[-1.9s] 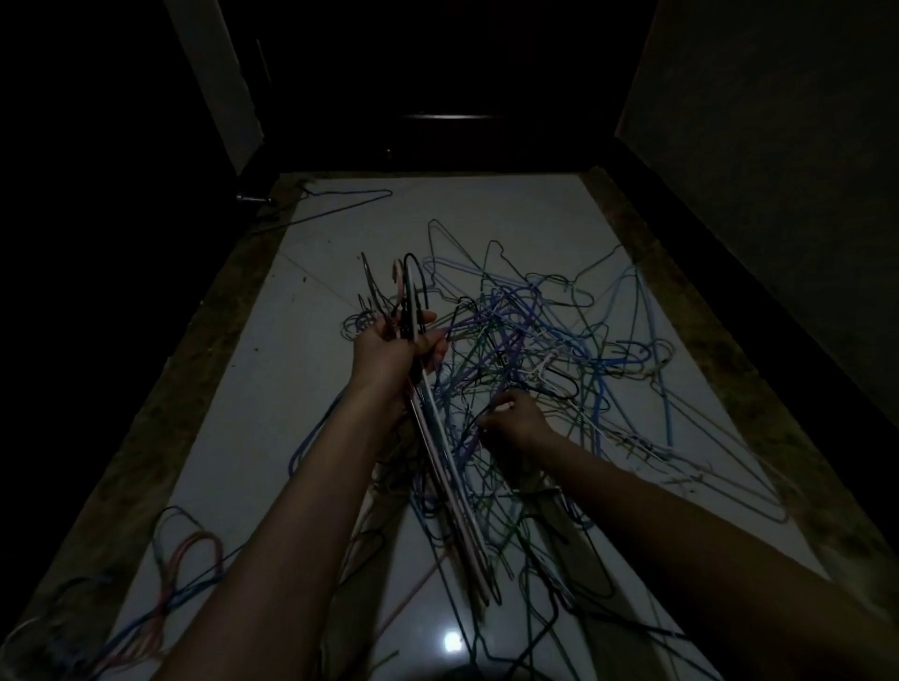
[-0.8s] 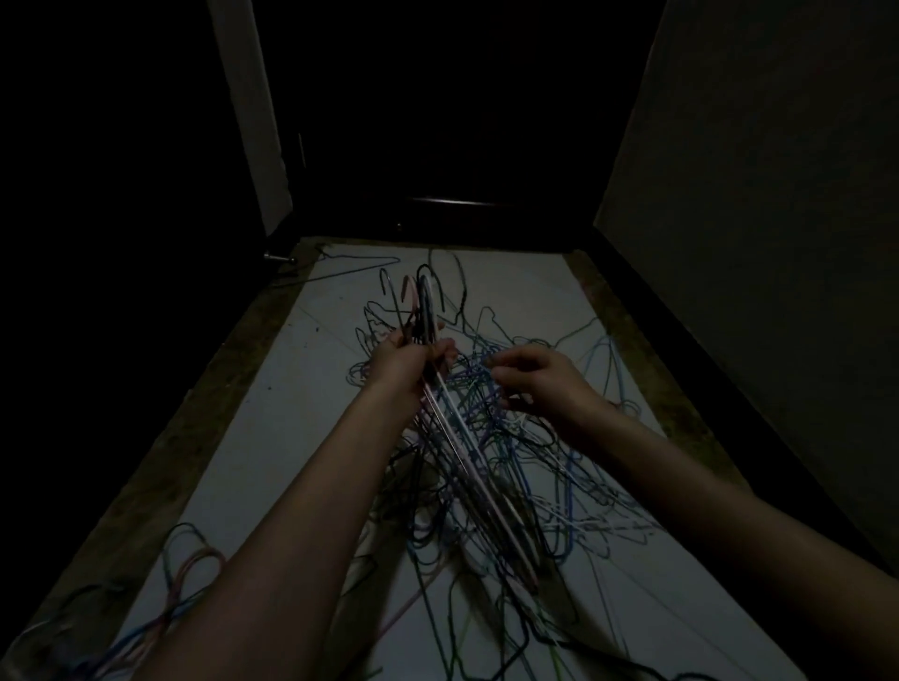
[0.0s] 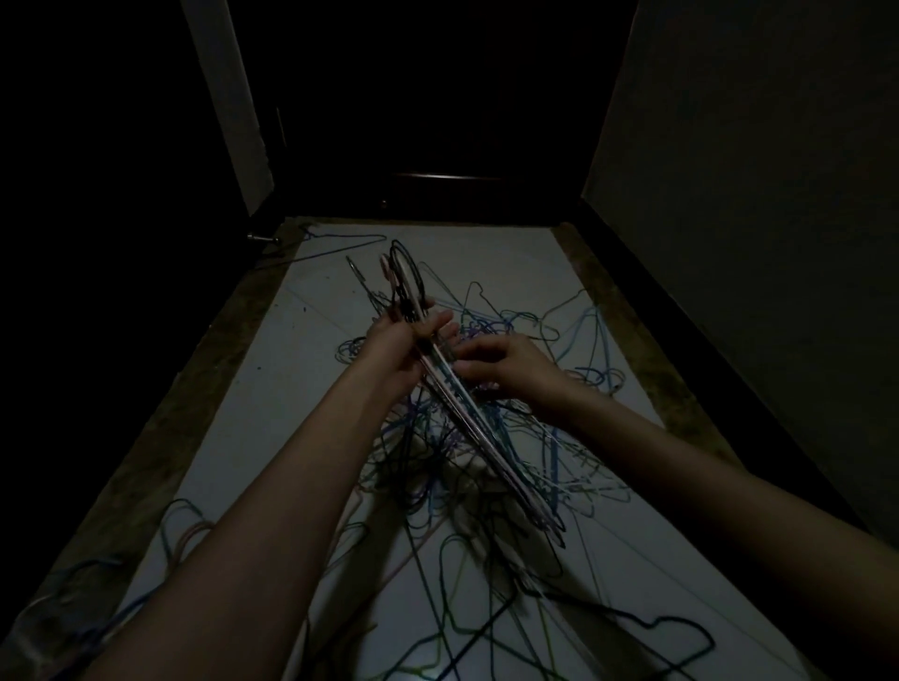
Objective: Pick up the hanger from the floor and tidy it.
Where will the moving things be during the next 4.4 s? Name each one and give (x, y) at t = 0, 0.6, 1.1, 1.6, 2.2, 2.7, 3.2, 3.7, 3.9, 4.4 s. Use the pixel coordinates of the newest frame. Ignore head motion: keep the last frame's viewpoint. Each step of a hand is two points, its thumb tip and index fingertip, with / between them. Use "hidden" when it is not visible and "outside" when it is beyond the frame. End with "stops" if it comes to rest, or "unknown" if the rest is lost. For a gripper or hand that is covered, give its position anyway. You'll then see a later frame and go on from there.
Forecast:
bunch of wire hangers: (447, 386) (371, 421) (337, 426) (334, 431) (360, 417) (376, 404) (392, 389) (392, 403) (412, 411) (436, 421)
green wire hanger: hidden hidden hidden hidden (458, 419) (487, 398) (527, 381) (532, 377) (494, 384) (468, 414)
left hand: (440, 322)/(439, 307) (375, 354)/(382, 342) (343, 368)/(351, 355) (336, 367)/(346, 356) (367, 353)/(375, 343) (377, 331)/(385, 321) (397, 317)/(406, 308) (420, 338)/(426, 324) (441, 351)/(447, 334) (459, 367)/(457, 345)
right hand: (456, 366)/(448, 360) (432, 438)/(432, 430) (386, 452)/(401, 447) (401, 451)/(405, 449) (429, 392)/(435, 406) (483, 345)/(475, 361) (525, 312)/(505, 317) (529, 306)/(505, 305) (474, 319)/(464, 326) (461, 308)/(450, 306)

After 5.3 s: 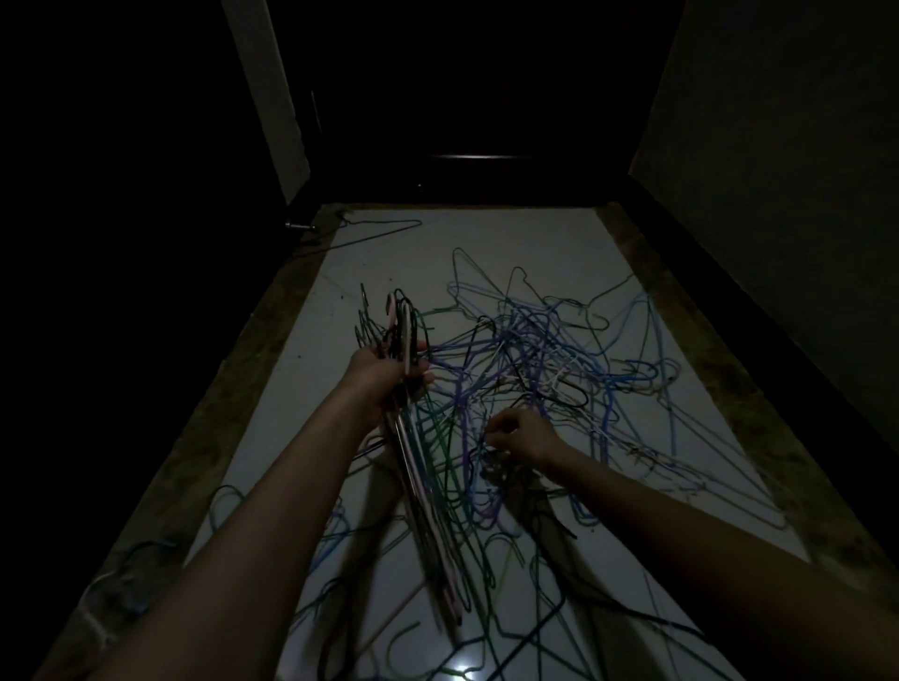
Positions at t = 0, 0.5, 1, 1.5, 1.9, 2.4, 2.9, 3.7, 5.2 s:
bunch of wire hangers: (409, 435) (379, 445) (398, 436) (441, 425) (451, 420) (444, 415) (464, 417) (504, 422) (480, 402)
purple wire hanger: (489, 407) (489, 407) (496, 383) (544, 369) (566, 366) (621, 367) (650, 378) (617, 377) hidden
left hand: (424, 370)/(426, 351) (393, 392)/(392, 369) (409, 381)/(410, 359) (448, 364)/(452, 349) (459, 354)/(463, 340) (446, 351)/(458, 337) (463, 356)/(479, 344) (508, 361)/(513, 346) (483, 352)/(480, 340)
right hand: (487, 438)/(488, 434) (454, 457)/(466, 439) (490, 408)/(494, 410) (585, 378)/(582, 381) (618, 356)/(611, 368) (661, 358)/(644, 364) (690, 379)/(678, 384) (662, 372)/(649, 376) (488, 430)/(492, 389)

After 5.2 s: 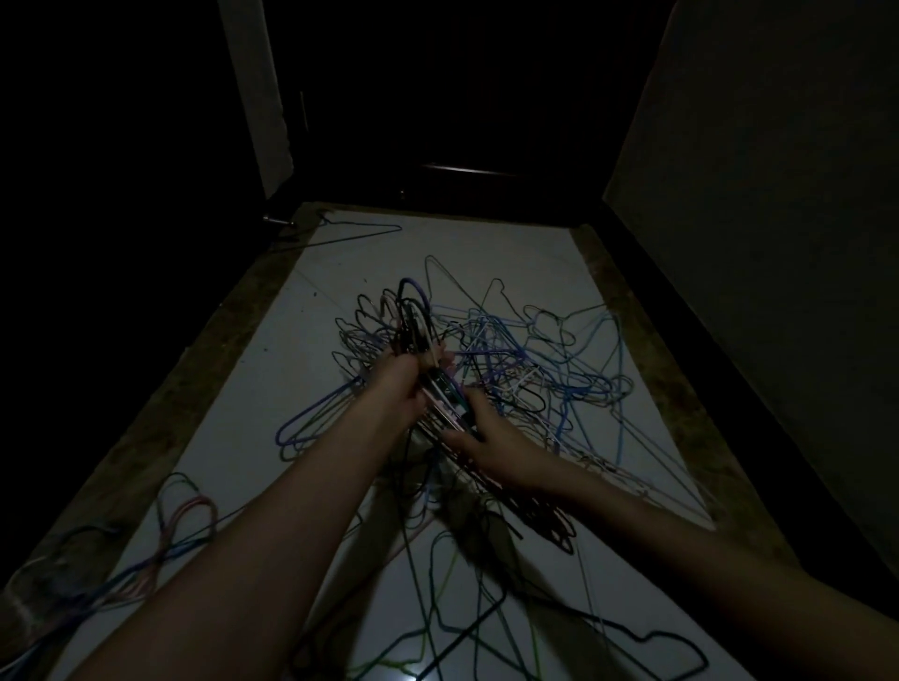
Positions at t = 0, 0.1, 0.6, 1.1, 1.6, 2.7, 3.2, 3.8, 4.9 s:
bunch of wire hangers: (435, 400) (436, 401) (358, 417) (347, 430) (350, 423) (424, 447) (414, 448) stops
dark green wire hanger: hidden hidden hidden hidden hidden (541, 673) (540, 676) (636, 675) (614, 565)
thick black hanger: (520, 636) (520, 636) (520, 636) (520, 636) (520, 636) (520, 636) (520, 636) (520, 636) (543, 586)
left hand: (442, 353)/(441, 341) (443, 355)/(440, 341) (373, 362)/(378, 346) (368, 377)/(368, 360) (374, 371)/(375, 352) (455, 396)/(462, 382) (446, 397)/(452, 386) stops
right hand: (440, 426)/(448, 388) (437, 428)/(446, 390) (424, 456)/(429, 446) (420, 484)/(414, 463) (458, 464)/(447, 455) (493, 569)/(490, 559) (506, 574)/(495, 552) (554, 513)/(547, 500) (552, 454)/(542, 446)

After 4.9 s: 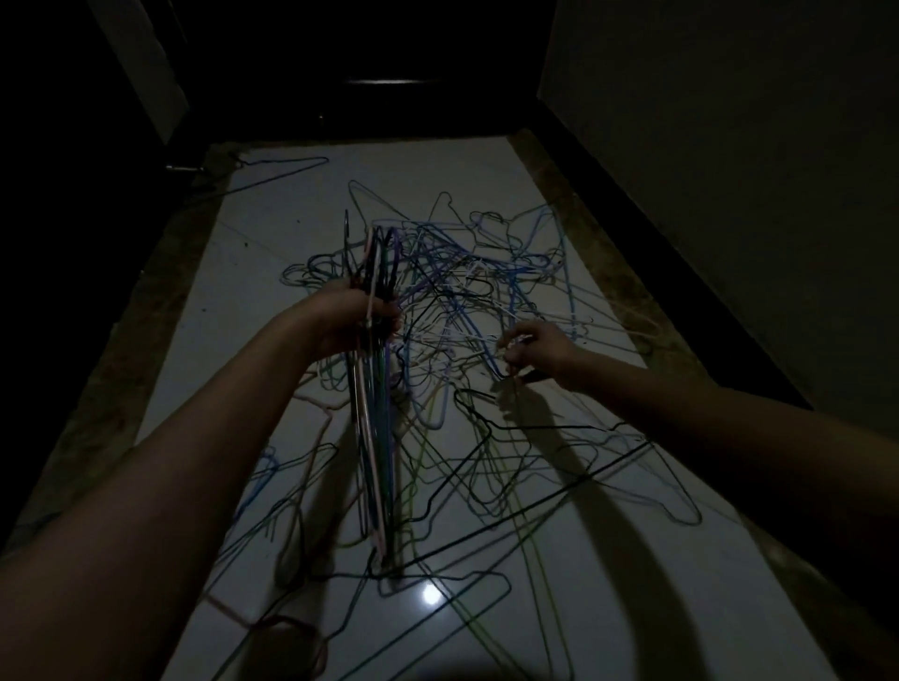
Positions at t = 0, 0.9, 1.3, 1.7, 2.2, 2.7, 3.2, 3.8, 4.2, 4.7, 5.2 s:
bunch of wire hangers: (372, 372) (376, 375) (379, 376) (387, 380) (385, 382) (386, 379) (393, 389) (431, 444) (437, 444) (437, 436) (453, 435)
dark green wire hanger: (576, 442) (569, 435) (567, 448) (565, 447) (559, 431) hidden hidden hidden hidden hidden hidden
thick black hanger: (513, 470) (525, 491) (525, 491) (527, 489) (552, 459) (558, 452) (542, 440) (548, 439) (550, 433) (550, 436) (557, 438)
lime green wire hanger: (478, 527) (478, 527) (478, 527) (478, 527) (526, 521) (532, 522) (512, 501) (509, 517) (515, 530) stops
left hand: (397, 314)/(399, 302) (402, 316)/(405, 307) (408, 315)/(411, 309) (416, 319)/(420, 310) (415, 322)/(420, 310) (417, 322)/(419, 314) (432, 333)/(433, 323) (513, 423)/(501, 403) (524, 437)/(502, 416) (509, 437)/(510, 402) (524, 440)/(524, 408)
right hand: (510, 356)/(500, 350) (512, 384)/(501, 382) (545, 457)/(543, 450) (540, 461)/(543, 466) (554, 411)/(550, 410) (546, 451)/(546, 410) (527, 447)/(535, 398) (511, 438)/(528, 411) (522, 432)/(524, 414) (521, 437)/(515, 408) (546, 444)/(539, 420)

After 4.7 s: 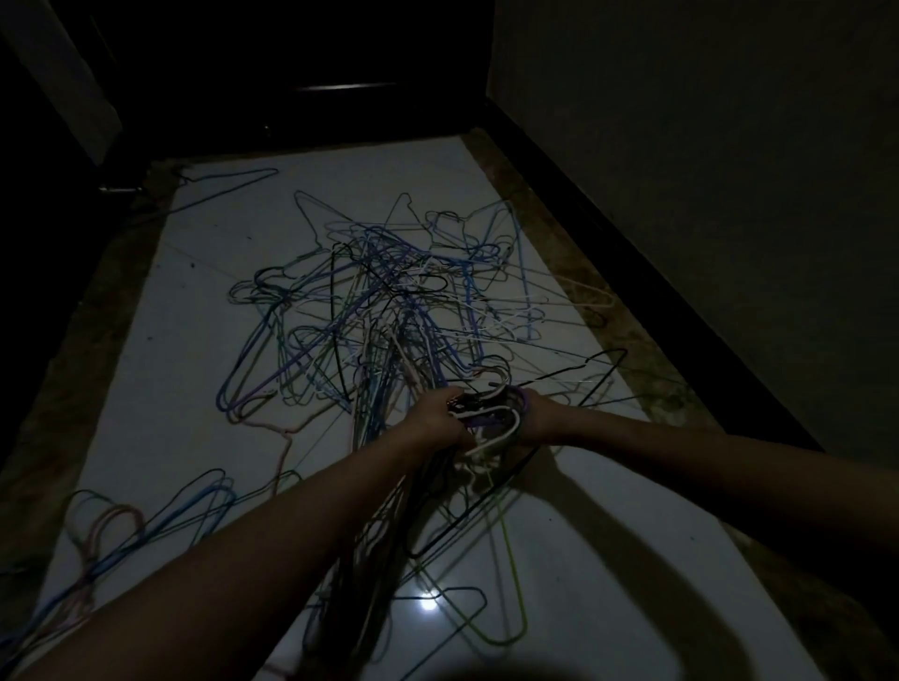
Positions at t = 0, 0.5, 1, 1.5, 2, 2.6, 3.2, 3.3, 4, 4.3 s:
bunch of wire hangers: (398, 449) (414, 447) (408, 434) (377, 420) (306, 372) (267, 362) (250, 366) (218, 364) (218, 368) (238, 371)
dark green wire hanger: hidden hidden hidden hidden hidden hidden hidden hidden (483, 319) (505, 312)
thick black hanger: (513, 438) (520, 439) (508, 440) (499, 406) (485, 415) (467, 405) (456, 416) (460, 424) (454, 501) (454, 501)
lime green wire hanger: (471, 545) (479, 543) (445, 527) (450, 539) stops
left hand: (470, 444)/(470, 407) (485, 445)/(485, 412) (470, 438)/(473, 403) (433, 387)/(433, 380) (365, 326)/(366, 318) (320, 321)/(322, 293) (246, 298)/(233, 288) (222, 293)/(213, 281) (241, 292)/(240, 280) (258, 301)/(255, 288)
right hand: (484, 442)/(477, 412) (509, 446)/(501, 422) (518, 416)/(513, 396) (521, 395)/(499, 391) (486, 402)/(484, 404) (455, 381)/(451, 394) (435, 391)/(436, 402) (444, 400)/(440, 416) (426, 294)/(429, 300) (470, 271)/(457, 259)

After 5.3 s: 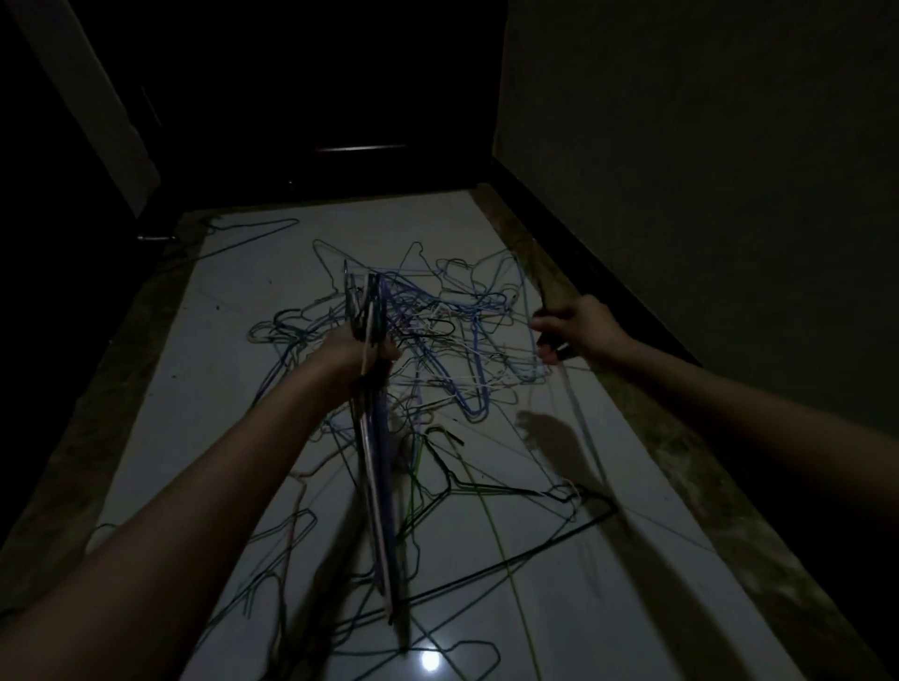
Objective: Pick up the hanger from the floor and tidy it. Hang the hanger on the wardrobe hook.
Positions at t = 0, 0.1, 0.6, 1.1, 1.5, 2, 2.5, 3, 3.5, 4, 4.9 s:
bunch of wire hangers: (371, 414) (383, 415) (381, 393) (379, 380) (342, 343) (250, 101) hidden hidden hidden hidden hidden
dark green wire hanger: (562, 372) (531, 367) (405, 376) hidden hidden hidden hidden hidden hidden hidden hidden
left hand: (397, 358)/(391, 346) (405, 354)/(397, 342) (392, 336)/(381, 319) (379, 323)/(372, 313) (343, 292)/(330, 284) (242, 36)/outside unknown
right hand: (535, 325)/(532, 325) (509, 316)/(506, 316) (391, 328)/(386, 310) (379, 326)/(379, 316) (373, 362)/(379, 324) (323, 95)/(315, 66) unknown

